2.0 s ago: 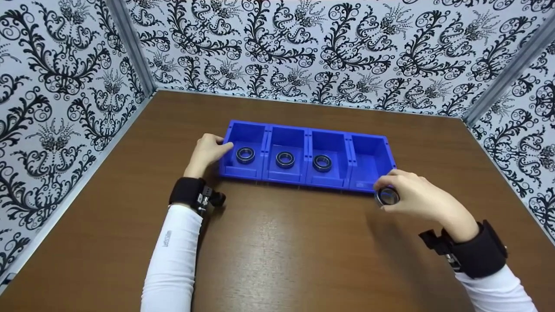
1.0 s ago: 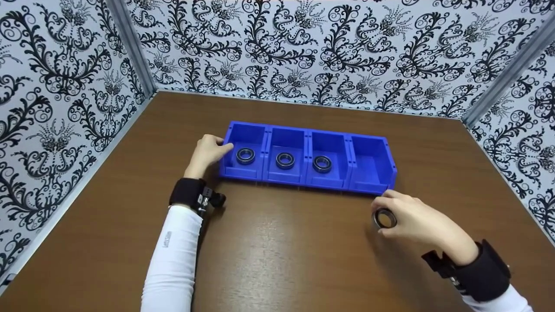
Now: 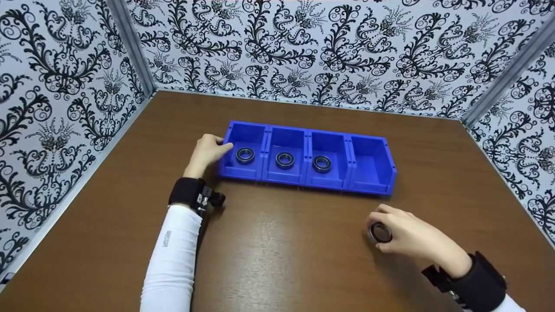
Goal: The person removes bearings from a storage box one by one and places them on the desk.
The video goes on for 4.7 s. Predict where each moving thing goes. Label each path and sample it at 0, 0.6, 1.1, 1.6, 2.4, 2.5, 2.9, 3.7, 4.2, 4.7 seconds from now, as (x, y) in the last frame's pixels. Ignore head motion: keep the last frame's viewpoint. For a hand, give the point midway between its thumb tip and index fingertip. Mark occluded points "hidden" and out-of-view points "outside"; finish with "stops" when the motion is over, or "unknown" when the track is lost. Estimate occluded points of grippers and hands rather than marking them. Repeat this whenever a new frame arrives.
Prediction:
right hand: (374, 240) (372, 248) (372, 249) (371, 249) (370, 250) (370, 250) (370, 250) (371, 247) (371, 234) (370, 213)

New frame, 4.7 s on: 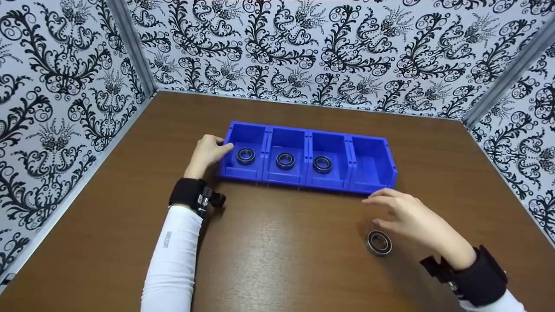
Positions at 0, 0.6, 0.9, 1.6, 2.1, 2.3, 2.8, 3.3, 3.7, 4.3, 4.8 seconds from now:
right hand: (371, 214) (366, 195) (367, 187) (358, 172) (349, 165) (345, 164) (337, 160) (330, 159) (326, 159) (321, 161) (320, 165)

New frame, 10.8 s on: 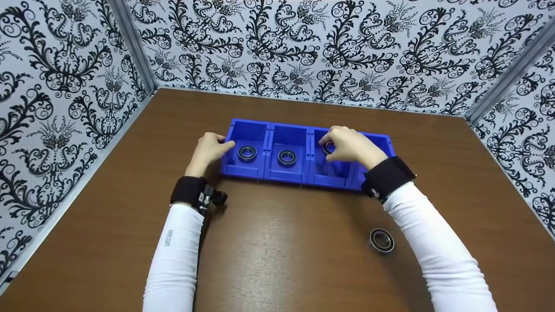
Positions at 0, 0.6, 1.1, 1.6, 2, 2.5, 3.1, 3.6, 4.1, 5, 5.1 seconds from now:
black and silver ball bearing: (330, 148) (332, 145) (332, 146) (331, 148) (332, 150) (333, 154) (334, 160) (335, 167) (336, 175) (335, 187) (335, 189)
right hand: (325, 152) (326, 150) (327, 151) (327, 153) (326, 155) (328, 159) (329, 166) (329, 172) (330, 178) (330, 192) (330, 193)

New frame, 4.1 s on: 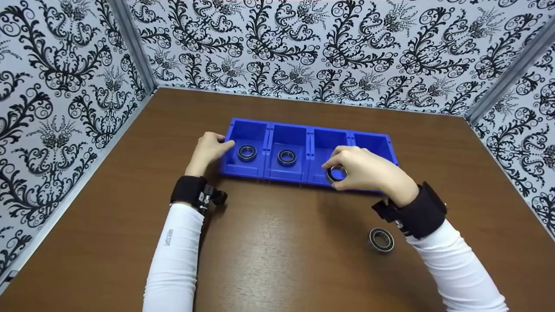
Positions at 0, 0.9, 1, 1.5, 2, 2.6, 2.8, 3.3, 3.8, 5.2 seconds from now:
black and silver ball bearing: (336, 174) (335, 186) (335, 188) (336, 193) (336, 200) (334, 210) (334, 213) (331, 221) (329, 228) (325, 234)
right hand: (330, 178) (330, 191) (330, 193) (331, 199) (332, 208) (331, 218) (330, 220) (331, 227) (330, 235) (326, 241)

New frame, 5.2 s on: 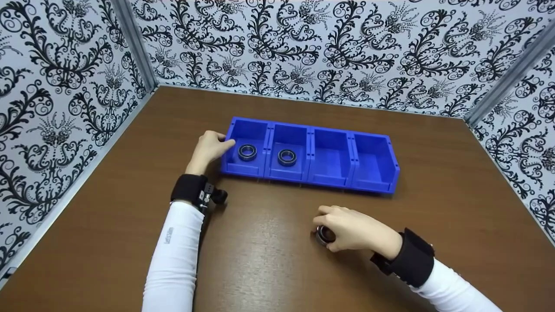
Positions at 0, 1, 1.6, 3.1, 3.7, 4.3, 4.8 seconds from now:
right hand: (325, 241) (326, 241) (326, 241) (323, 238) (329, 217) (347, 200) (365, 188)

